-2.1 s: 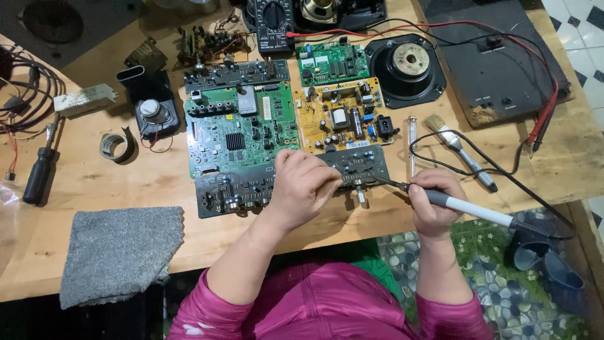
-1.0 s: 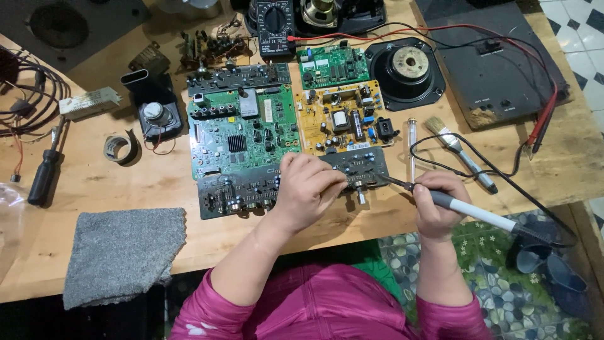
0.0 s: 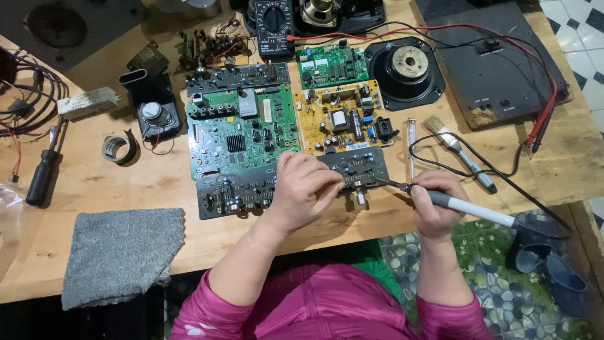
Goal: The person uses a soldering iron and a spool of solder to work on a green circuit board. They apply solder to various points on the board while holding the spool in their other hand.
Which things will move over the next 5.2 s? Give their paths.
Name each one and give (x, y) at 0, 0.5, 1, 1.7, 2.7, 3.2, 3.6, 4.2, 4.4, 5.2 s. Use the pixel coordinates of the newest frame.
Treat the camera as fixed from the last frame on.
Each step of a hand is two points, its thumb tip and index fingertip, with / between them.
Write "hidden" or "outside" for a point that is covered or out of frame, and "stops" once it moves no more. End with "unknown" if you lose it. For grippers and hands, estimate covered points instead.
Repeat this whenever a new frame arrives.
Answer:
soldering iron with white and gray handle: (455, 204) (451, 202) (451, 201) (448, 200) (449, 201) (445, 200) (459, 180) (439, 148) (437, 149) (432, 150)
yellow solder spool: hidden (317, 187) (318, 188) (317, 185) (313, 182) (311, 182) (309, 179) (309, 164) stops
left hand: (342, 182)/(338, 180) (336, 181)/(333, 179) (337, 181)/(334, 180) (335, 179)/(332, 177) (329, 176)/(326, 175) (328, 176)/(325, 177) (327, 170)/(323, 169) (320, 156)/(321, 153) stops
right hand: (414, 182)/(422, 187) (410, 182)/(417, 186) (409, 182)/(418, 185) (407, 181)/(414, 184) (408, 182)/(414, 183) (404, 184)/(411, 184) (422, 161)/(429, 161) (393, 144)/(402, 144) (393, 145)/(402, 145) (385, 148)/(395, 147)

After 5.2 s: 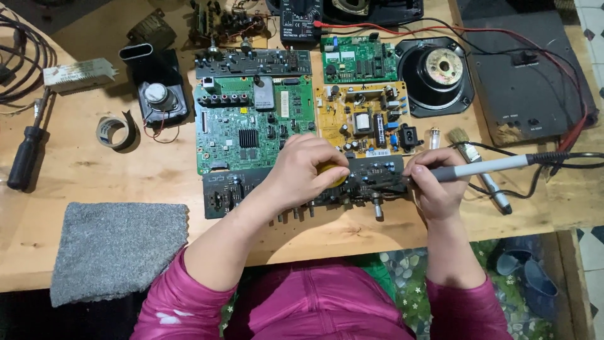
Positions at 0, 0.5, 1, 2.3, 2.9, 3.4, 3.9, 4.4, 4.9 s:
soldering iron with white and gray handle: (462, 171) (461, 170) (484, 175) (441, 159) (445, 157) (436, 157) (438, 156) (436, 157) (433, 154)
yellow solder spool: (332, 176) (332, 178) (326, 175) (321, 175) stops
left hand: (345, 169)/(346, 165) (345, 171)/(345, 168) (338, 169)/(340, 165) (334, 169)/(337, 164) (329, 170)/(332, 164) stops
right hand: (412, 162)/(421, 162) (411, 162)/(420, 161) (440, 151)/(443, 153) (394, 151)/(398, 149) (397, 150)/(400, 149) (390, 150)/(395, 147) (392, 150)/(397, 148) (391, 152)/(395, 150) (387, 153)/(392, 150)

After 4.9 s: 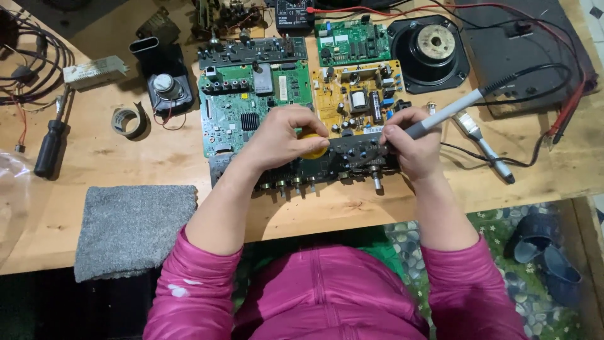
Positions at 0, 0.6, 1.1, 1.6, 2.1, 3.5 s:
soldering iron with white and gray handle: (428, 122) (431, 120) (430, 123) (425, 124) (439, 113) (414, 115)
yellow solder spool: (313, 145) (314, 145) (310, 147) (310, 143) (305, 142) (300, 139)
left hand: (327, 141)/(328, 135) (326, 140)/(328, 135) (322, 143)/(323, 137) (321, 141)/(324, 135) (318, 139)/(318, 132) (316, 140)/(313, 137)
right hand: (383, 125)/(388, 122) (392, 117)/(392, 118) (385, 120)/(390, 121) (381, 124)/(386, 123) (390, 115)/(394, 112) (370, 123)/(374, 124)

